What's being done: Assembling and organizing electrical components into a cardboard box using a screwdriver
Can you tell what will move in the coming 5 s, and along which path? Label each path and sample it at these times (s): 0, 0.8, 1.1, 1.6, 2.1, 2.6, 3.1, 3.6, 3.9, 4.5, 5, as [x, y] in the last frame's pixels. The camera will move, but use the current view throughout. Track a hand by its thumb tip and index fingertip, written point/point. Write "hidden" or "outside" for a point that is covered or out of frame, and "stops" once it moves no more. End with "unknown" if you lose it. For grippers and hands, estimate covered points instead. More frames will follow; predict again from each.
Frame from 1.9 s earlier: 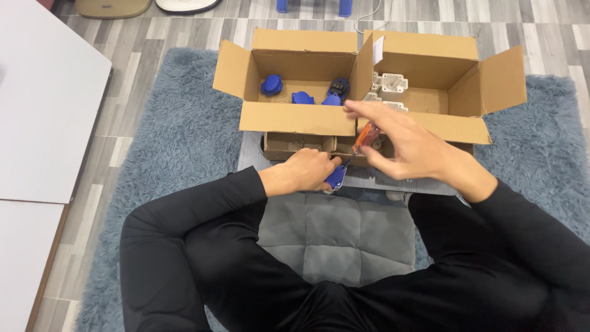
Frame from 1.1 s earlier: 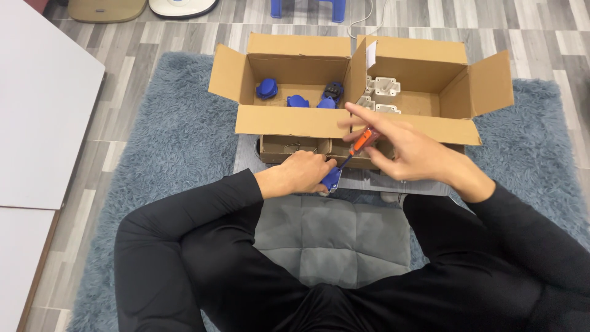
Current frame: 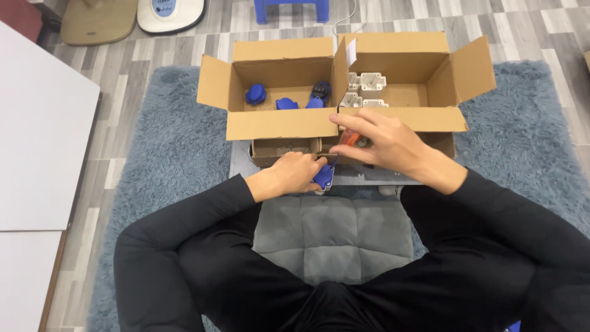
orange-handled screwdriver: [345, 146] [348, 147] [342, 151] [350, 144] [348, 147] [349, 152] [348, 145] [351, 144] [364, 129] [384, 128] [395, 141]
blue and white socket assembly: [324, 177] [323, 177] [324, 178] [324, 177] [324, 178] [324, 177] [324, 178] [324, 178] [324, 179] [324, 180] [329, 191]
left hand: [317, 191]/[322, 162] [317, 192]/[321, 163] [318, 191]/[321, 163] [318, 191]/[320, 163] [318, 191]/[320, 163] [317, 192]/[320, 163] [318, 193]/[320, 163] [318, 192]/[320, 162] [318, 192]/[321, 162] [319, 194]/[328, 164] [325, 205]/[337, 174]
right hand: [333, 150]/[327, 118] [333, 151]/[330, 118] [351, 153]/[324, 117] [337, 148]/[339, 109] [343, 151]/[331, 116] [358, 158]/[327, 118] [339, 152]/[336, 116] [343, 149]/[338, 118] [359, 126]/[362, 91] [374, 105]/[361, 100] [360, 129]/[357, 123]

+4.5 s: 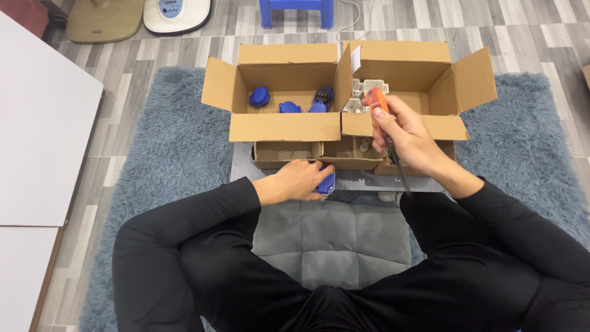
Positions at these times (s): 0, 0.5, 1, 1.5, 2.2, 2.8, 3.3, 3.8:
orange-handled screwdriver: [387, 134] [397, 147] [394, 165] [401, 178] [476, 281] [380, 275] [326, 271] [326, 271]
blue and white socket assembly: [325, 184] [331, 194] [348, 181] [352, 197] [436, 216] [308, 196] [298, 199] [301, 204]
left hand: [320, 198]/[330, 168] [327, 209]/[340, 178] [334, 203]/[358, 163] [349, 220]/[355, 170] [430, 244]/[459, 202] [310, 212]/[317, 182] [297, 215]/[304, 188] [298, 217]/[307, 196]
right hand: [378, 111]/[366, 105] [364, 135]/[361, 128] [364, 192]/[348, 159] [360, 223]/[361, 174] [458, 307]/[480, 268] outside outside unknown

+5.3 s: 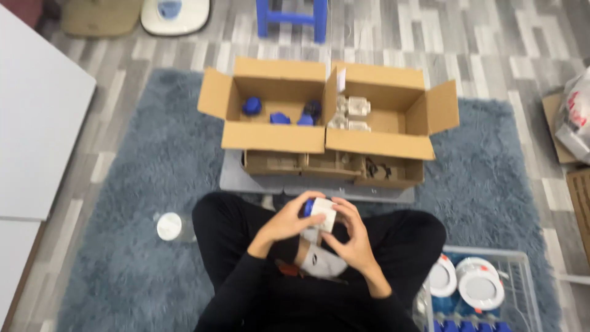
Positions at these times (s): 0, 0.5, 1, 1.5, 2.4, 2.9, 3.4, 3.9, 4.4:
blue and white socket assembly: [320, 213] [332, 214] [338, 212] [328, 220] [309, 214] [318, 217] [318, 217] [320, 213] [323, 212]
left hand: [324, 216]/[325, 194] [339, 232]/[337, 198] [342, 211]/[340, 196] [326, 231]/[327, 203] [311, 227]/[309, 203] [318, 217]/[322, 205] [323, 234]/[323, 203] [319, 219]/[321, 201] [320, 219]/[320, 197]
right hand: [323, 231]/[333, 204] [342, 218]/[343, 199] [343, 227]/[347, 199] [334, 226]/[339, 205] [313, 218]/[314, 204] [321, 231]/[325, 203] [327, 225]/[327, 202] [324, 226]/[328, 199] [330, 220]/[331, 201]

